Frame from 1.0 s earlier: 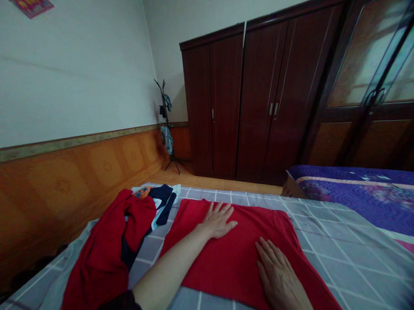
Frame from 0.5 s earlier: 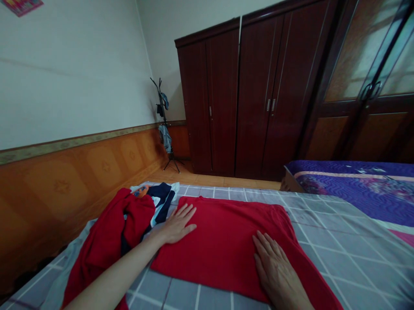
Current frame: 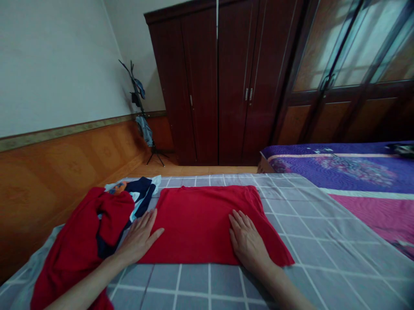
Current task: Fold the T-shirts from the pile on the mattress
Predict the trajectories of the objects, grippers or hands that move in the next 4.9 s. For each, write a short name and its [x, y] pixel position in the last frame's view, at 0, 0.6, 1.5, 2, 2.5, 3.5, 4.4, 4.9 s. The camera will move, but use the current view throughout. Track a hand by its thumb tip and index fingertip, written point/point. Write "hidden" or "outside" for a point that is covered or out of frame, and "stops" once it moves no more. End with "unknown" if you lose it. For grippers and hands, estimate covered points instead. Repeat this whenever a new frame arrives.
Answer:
red T-shirt: [206, 224] [206, 224] [213, 228] stops
left hand: [160, 230]/[155, 212] [200, 214]/[203, 199] [240, 194]/[248, 195] [239, 194]/[244, 186] [238, 190]/[244, 186] [234, 189]/[233, 192] [242, 186]/[242, 187] [243, 187]/[242, 189]
right hand: [233, 231]/[229, 216] [259, 211]/[259, 204] [259, 216]/[256, 213] [258, 215]/[255, 215] [258, 214]/[253, 215] [255, 215]/[252, 214] [257, 210]/[255, 220] [268, 219]/[261, 205]

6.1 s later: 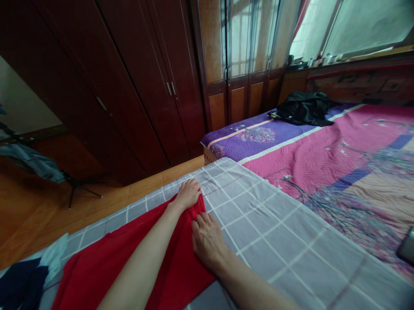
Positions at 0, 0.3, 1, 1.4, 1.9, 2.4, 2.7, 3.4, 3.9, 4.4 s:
red T-shirt: [129, 250] [131, 249] [120, 258] [121, 261] [123, 260] [124, 260] [125, 259] [127, 256] [127, 259] [152, 270]
left hand: [199, 190]/[200, 192] [200, 191]/[202, 192] [204, 216]/[203, 199] [206, 217]/[202, 213] [203, 225]/[201, 220] [202, 216]/[205, 216] [202, 212]/[204, 212] [205, 208]/[206, 211] [208, 208]/[209, 210] [190, 203]/[199, 205]
right hand: [194, 230]/[192, 231] [194, 231]/[191, 233] [220, 230]/[216, 234] [210, 253]/[208, 259] [218, 236]/[218, 241] [220, 241]/[218, 246] [221, 242]/[220, 248] [220, 239]/[218, 241] [222, 236]/[217, 236] [216, 245]/[209, 230]

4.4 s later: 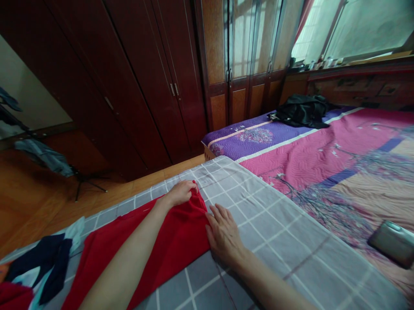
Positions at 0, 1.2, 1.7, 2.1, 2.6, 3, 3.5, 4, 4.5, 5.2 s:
red T-shirt: [158, 241] [170, 234] [162, 244] [144, 246] [144, 246] [144, 246] [144, 246] [137, 252] [113, 260] [80, 278]
left hand: [189, 193]/[197, 195] [198, 178]/[196, 175] [199, 182]/[202, 178] [201, 185]/[200, 176] [161, 218]/[159, 203] [128, 211]/[127, 203] [149, 242]/[147, 221] [106, 309]/[110, 274] [68, 302]/[82, 277] [63, 294]/[69, 277]
right hand: [210, 225]/[204, 214] [184, 245]/[189, 218] [185, 243]/[189, 218] [185, 242]/[189, 218] [186, 242]/[189, 218] [185, 242]/[189, 218] [196, 224]/[203, 208] [200, 217]/[207, 221] [193, 217]/[196, 221] outside

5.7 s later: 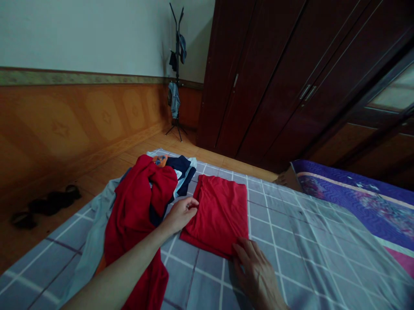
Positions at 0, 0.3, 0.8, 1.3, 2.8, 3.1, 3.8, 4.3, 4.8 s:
red T-shirt: [219, 214] [219, 216] [224, 219] [230, 251] [224, 241] stops
left hand: [196, 210]/[199, 206] [195, 216]/[192, 220] [191, 229]/[196, 221] [199, 235]/[197, 238] [207, 192]/[206, 194] [207, 193]/[205, 196] [207, 196]/[204, 197] [207, 197]/[202, 198] [207, 198]/[200, 201]
right hand: [243, 257]/[233, 249] [251, 258]/[241, 254] [258, 264]/[249, 264] [271, 299]/[263, 299] [195, 284]/[191, 263] [196, 285]/[192, 264] [247, 203]/[243, 202] [249, 202]/[246, 201] [249, 199]/[247, 201]

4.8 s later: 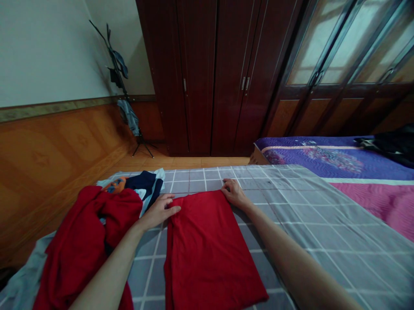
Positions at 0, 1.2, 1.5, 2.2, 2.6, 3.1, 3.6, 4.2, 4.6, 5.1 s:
left hand: [178, 206]/[173, 212] [178, 242]/[172, 243] [187, 227]/[187, 224] [173, 201]/[174, 202] [180, 205]/[178, 205] [178, 201]/[178, 201] [208, 239]/[195, 202] [213, 299]/[210, 224] outside/[218, 267] [238, 302]/[247, 265]
right hand: [223, 188]/[222, 191] [219, 189]/[218, 191] [212, 194]/[211, 191] [216, 190]/[215, 193] [215, 190]/[215, 193] [217, 188]/[217, 189] [212, 194]/[213, 184] [223, 256]/[221, 226] outside/[230, 260] outside/[235, 280]

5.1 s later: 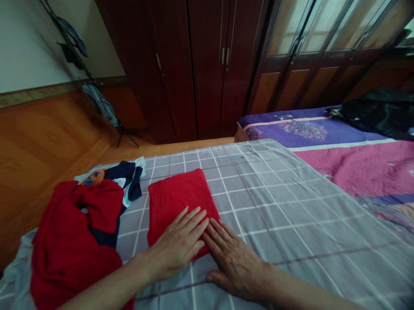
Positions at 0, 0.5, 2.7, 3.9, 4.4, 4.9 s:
red T-shirt: [181, 209] [181, 209] [196, 208] [303, 178] [289, 174] [289, 174]
left hand: [203, 247]/[212, 222] [205, 183]/[204, 170] unknown
right hand: [210, 283]/[202, 234] [212, 265]/[203, 235] [225, 227]/[230, 226] [336, 195]/[328, 193] [286, 204]/[279, 194] [255, 206]/[249, 199]

